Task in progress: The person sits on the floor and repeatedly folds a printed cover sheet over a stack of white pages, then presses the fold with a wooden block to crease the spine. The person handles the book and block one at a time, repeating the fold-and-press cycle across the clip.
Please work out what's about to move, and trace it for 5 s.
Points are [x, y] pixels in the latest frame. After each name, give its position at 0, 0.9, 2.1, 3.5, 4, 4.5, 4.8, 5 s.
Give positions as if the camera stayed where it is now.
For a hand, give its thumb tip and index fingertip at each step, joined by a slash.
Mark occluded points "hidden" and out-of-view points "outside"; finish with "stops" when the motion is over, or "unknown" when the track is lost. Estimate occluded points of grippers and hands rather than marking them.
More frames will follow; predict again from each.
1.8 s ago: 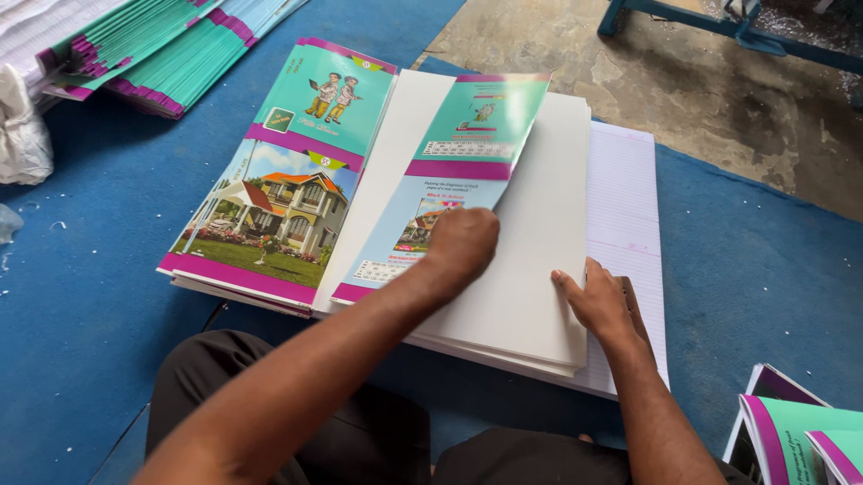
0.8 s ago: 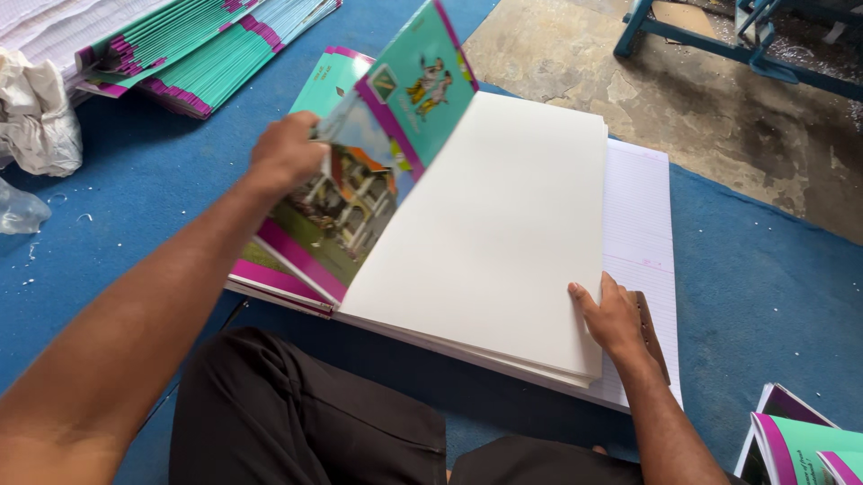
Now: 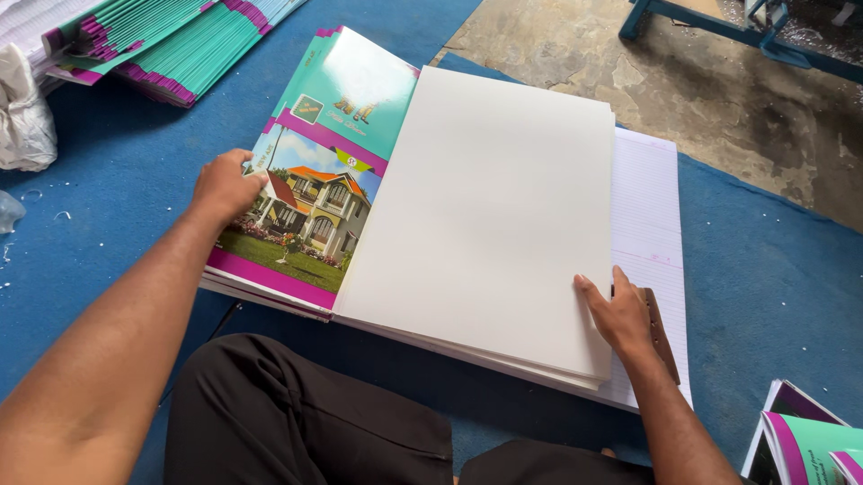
printed cover sheet: [485, 216] [498, 212] [536, 222] [507, 183] [501, 184] [496, 191] [492, 191] [489, 194]
left hand: [265, 178]/[250, 155] [396, 220]/[367, 193] [431, 236]/[420, 213] [455, 200]/[451, 214] [447, 200]/[434, 197] [426, 205]/[425, 199] stops
right hand: [577, 281]/[618, 272] [604, 264]/[613, 249] [665, 253]/[667, 227] [460, 227]/[469, 199] [492, 199]/[524, 156] [481, 204]/[514, 164] stops

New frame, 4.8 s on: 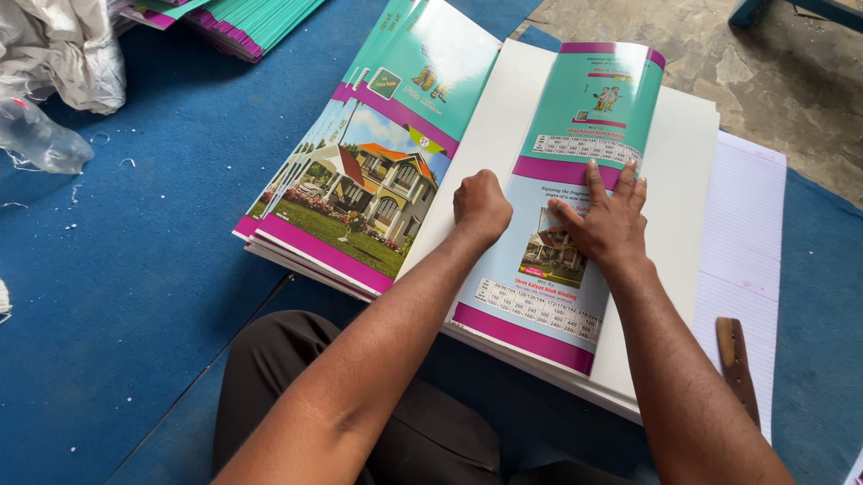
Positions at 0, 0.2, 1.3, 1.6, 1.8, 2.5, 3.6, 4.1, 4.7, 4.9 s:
brown wooden block: [736, 369] [736, 369] [736, 369] [736, 369] [736, 369] [736, 369] [751, 331] [621, 248] [627, 183] [632, 162]
left hand: [492, 202]/[492, 197] [492, 204]/[492, 200] [537, 242]/[529, 216] [552, 266]/[533, 217] [548, 270]/[534, 208] [553, 275]/[534, 206] [553, 277]/[535, 207] [552, 276]/[536, 204] [547, 275]/[543, 187] [547, 274]/[542, 191]
right hand: [550, 205]/[590, 165] [549, 206]/[589, 166] [547, 207]/[582, 172] [548, 209]/[580, 176] [544, 208]/[578, 176] [650, 246]/[664, 227] [733, 331]/[745, 324] [622, 260]/[614, 227] [628, 199]/[626, 170] [635, 178]/[634, 147]

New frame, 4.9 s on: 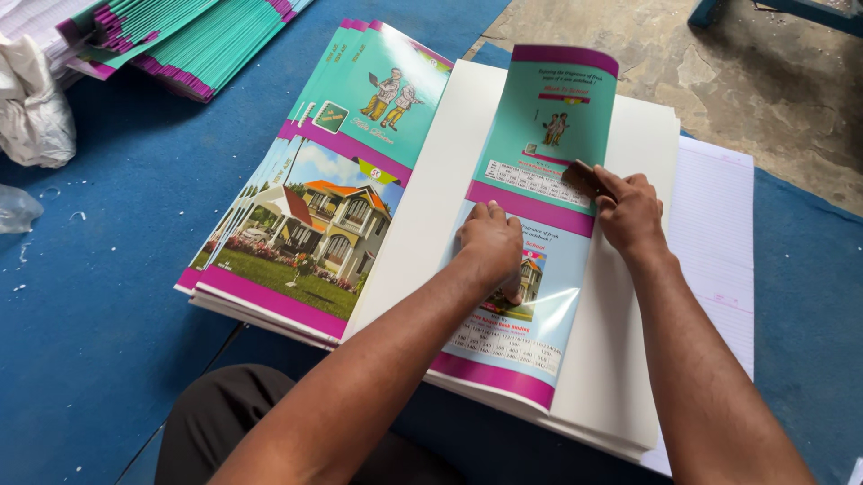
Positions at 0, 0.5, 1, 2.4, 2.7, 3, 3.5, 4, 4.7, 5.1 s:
brown wooden block: [593, 186] [603, 136] [612, 96] [615, 217] [618, 273] [629, 379] outside outside outside outside
left hand: [513, 307]/[505, 219] [513, 307]/[503, 223] [511, 307]/[502, 224] [519, 304]/[501, 223] [520, 305]/[499, 217] [519, 305]/[499, 220] [518, 303]/[499, 222] [524, 276]/[522, 246] [569, 306]/[541, 252] [548, 275]/[536, 257]
right hand: [601, 200]/[597, 168] [609, 160]/[612, 130] [617, 126]/[630, 100] [595, 219]/[593, 189] [592, 253]/[583, 222] [581, 307]/[564, 278] [579, 386]/[549, 360] [586, 388]/[559, 358] [693, 356]/[718, 337] [638, 323]/[678, 306]

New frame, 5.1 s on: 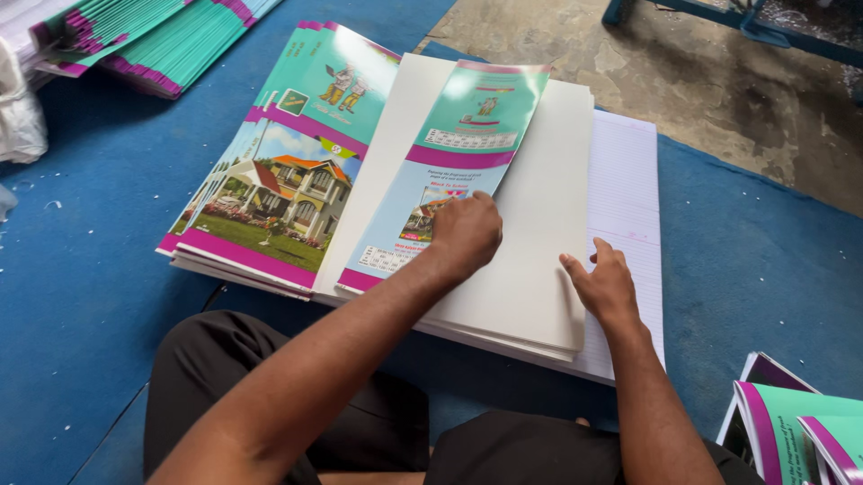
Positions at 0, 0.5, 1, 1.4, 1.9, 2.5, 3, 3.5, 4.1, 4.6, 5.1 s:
printed cover sheet: [456, 175] [419, 142] [362, 129] [308, 143] [309, 148] [302, 141] stops
printed cover sheet: [533, 229] [533, 229] [533, 229] [533, 229] [452, 193] [462, 192] [491, 198] [508, 203] [501, 194] [498, 192] [460, 151]
brown wooden block: [584, 270] [537, 240] stops
left hand: [484, 221]/[475, 209] [423, 142]/[410, 139] [299, 105]/[301, 94] [234, 131]/[241, 123] [256, 164]/[241, 144] [341, 187]/[340, 173] [386, 199]/[382, 197] [403, 217]/[390, 212] [419, 216]/[407, 212] [413, 222]/[429, 207] [429, 157]/[431, 194]
right hand: [564, 259]/[597, 245] [558, 264]/[578, 256] [544, 265]/[583, 258] [543, 264]/[580, 261] [542, 260]/[579, 253] [581, 245]/[593, 236] [612, 252]/[628, 235] [645, 237]/[648, 224] [626, 202]/[628, 184] [515, 195]/[532, 169] [446, 202]/[453, 171]

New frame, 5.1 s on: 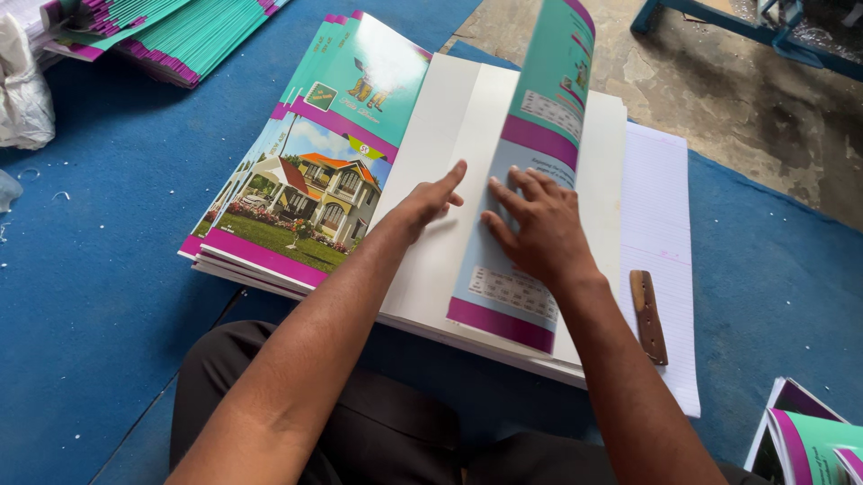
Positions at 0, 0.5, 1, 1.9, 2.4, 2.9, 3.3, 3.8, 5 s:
printed cover sheet: [533, 175] [509, 170] [512, 169] [505, 183] [503, 186] stops
left hand: [464, 167]/[459, 204] [465, 175]/[463, 189] [468, 168]/[442, 188] [437, 194]/[433, 189] [435, 194]/[432, 190] [466, 205]/[466, 199] [475, 233]/[481, 188] [478, 227]/[478, 197] [495, 233]/[481, 207]
right hand: [486, 218]/[494, 186] [459, 208]/[462, 192] [494, 175]/[538, 127] [479, 196]/[521, 142] [475, 196]/[519, 145] [477, 195]/[518, 148] [483, 197]/[516, 154] [482, 198]/[515, 158] [636, 318]/[654, 308]

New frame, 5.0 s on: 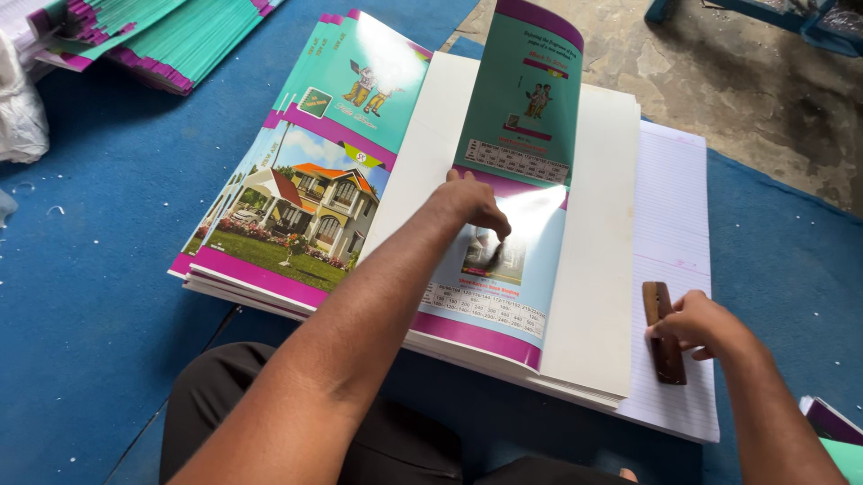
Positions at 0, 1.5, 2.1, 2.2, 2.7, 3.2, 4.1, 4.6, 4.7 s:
brown wooden block: [663, 333] [542, 102] [553, 60] [556, 56] [567, 46] [563, 83] [565, 208] [558, 279] [554, 290]
left hand: [498, 243]/[484, 215] [495, 258]/[496, 180] stops
right hand: [649, 330]/[669, 318] [565, 164]/[555, 137] [577, 121]/[575, 91] [578, 115]/[579, 86] [582, 104]/[590, 78] [576, 139]/[575, 111] [563, 235]/[555, 206] [555, 291]/[539, 264] [553, 302]/[538, 275]

